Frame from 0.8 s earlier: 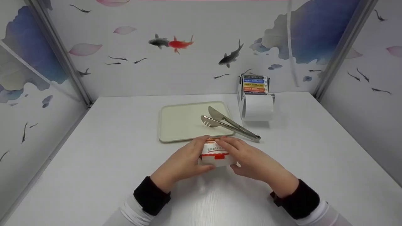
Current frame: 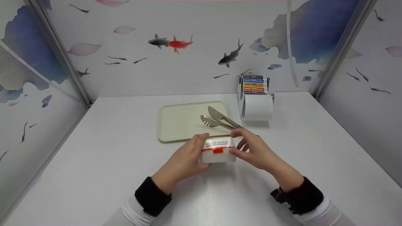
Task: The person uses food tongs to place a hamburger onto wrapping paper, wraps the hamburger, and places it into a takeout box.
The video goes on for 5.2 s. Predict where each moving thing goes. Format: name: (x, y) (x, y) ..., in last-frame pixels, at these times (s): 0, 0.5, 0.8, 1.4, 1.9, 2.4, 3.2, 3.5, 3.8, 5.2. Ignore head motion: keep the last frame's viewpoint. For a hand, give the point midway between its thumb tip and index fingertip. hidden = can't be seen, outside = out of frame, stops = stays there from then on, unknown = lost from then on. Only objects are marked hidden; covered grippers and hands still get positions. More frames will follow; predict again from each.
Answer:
right hand: (234, 143) (236, 145) (234, 149) (236, 143) (236, 142) (232, 142) (226, 144) (226, 145) (227, 146) (228, 151)

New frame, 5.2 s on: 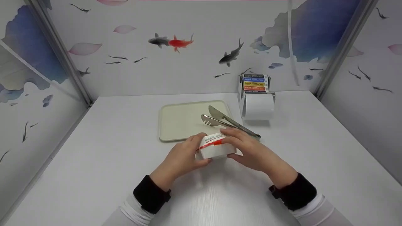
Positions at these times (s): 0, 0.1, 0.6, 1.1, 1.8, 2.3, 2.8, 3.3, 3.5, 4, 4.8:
white and red burger takeout box: (217, 146) (217, 145) (217, 144) (215, 141) (215, 141) (216, 144) (216, 144) (218, 146) (218, 147) (219, 150) (220, 156)
left hand: (212, 148) (212, 147) (211, 147) (210, 146) (210, 146) (211, 147) (211, 147) (211, 149) (212, 150) (212, 153) (217, 156)

